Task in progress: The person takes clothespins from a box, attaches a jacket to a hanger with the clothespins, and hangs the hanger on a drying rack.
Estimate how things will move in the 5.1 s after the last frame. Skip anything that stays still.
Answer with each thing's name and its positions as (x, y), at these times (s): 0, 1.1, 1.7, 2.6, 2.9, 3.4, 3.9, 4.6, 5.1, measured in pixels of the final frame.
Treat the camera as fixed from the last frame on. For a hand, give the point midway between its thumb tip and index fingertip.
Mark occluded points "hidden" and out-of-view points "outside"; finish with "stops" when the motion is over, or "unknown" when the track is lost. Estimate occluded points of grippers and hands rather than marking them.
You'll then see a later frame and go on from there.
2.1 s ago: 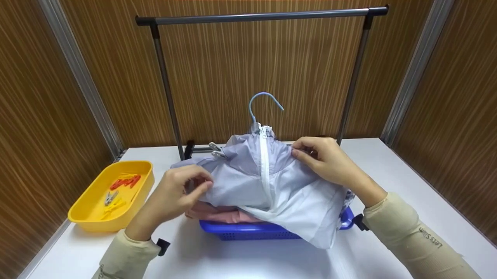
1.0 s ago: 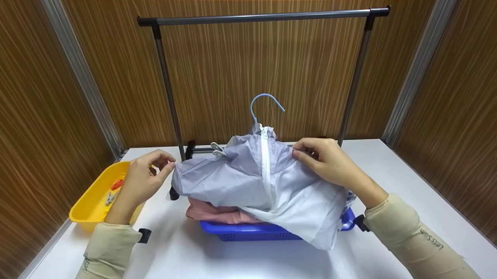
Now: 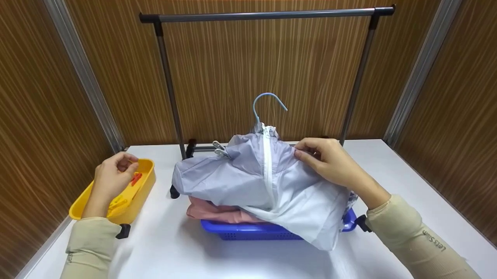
left hand: (142, 162) (129, 182) (122, 189) (119, 189) (121, 190) (122, 195) stops
right hand: (299, 154) (298, 154) (299, 155) (299, 156) (299, 155) (298, 155) (304, 155) (306, 153) (310, 155)

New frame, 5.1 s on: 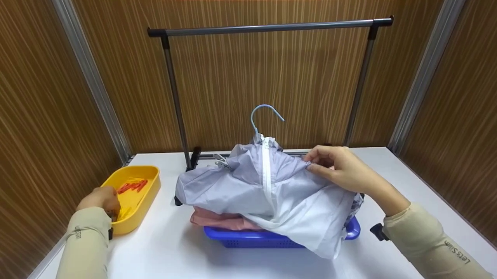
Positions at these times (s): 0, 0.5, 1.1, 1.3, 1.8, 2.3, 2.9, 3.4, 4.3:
grey clothespin: hidden hidden (135, 160) (143, 167) (171, 157) (194, 152) (209, 152) (210, 150) (239, 147)
right hand: (309, 165) (311, 165) (311, 166) (312, 165) (314, 165) (318, 167) stops

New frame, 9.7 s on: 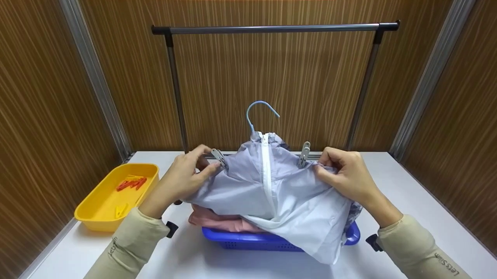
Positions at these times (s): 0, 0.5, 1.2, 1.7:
lavender jacket on blue hanger: (269, 190) (269, 190) (271, 188) (272, 180)
grey clothespin: (304, 153) (304, 153) (305, 150) (307, 141)
left hand: (222, 162) (220, 176) (213, 171) (215, 161)
right hand: (324, 168) (323, 167) (321, 163) (321, 155)

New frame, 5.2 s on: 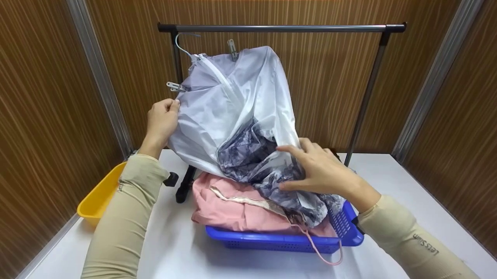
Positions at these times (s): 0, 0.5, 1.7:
right hand: (282, 167) (288, 186) (305, 173)

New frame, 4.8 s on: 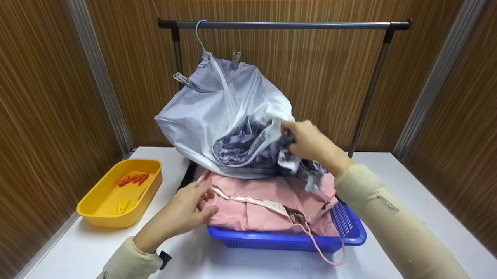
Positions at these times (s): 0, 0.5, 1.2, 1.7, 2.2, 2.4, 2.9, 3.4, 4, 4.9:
lavender jacket on blue hanger: (235, 124) (228, 123) (225, 125) (226, 125) (223, 123) (221, 124) (221, 123) (219, 121) stops
right hand: (295, 140) (284, 119) (271, 152) (282, 149) (275, 129) (268, 144) (268, 172) (269, 154) (254, 151) (272, 161)

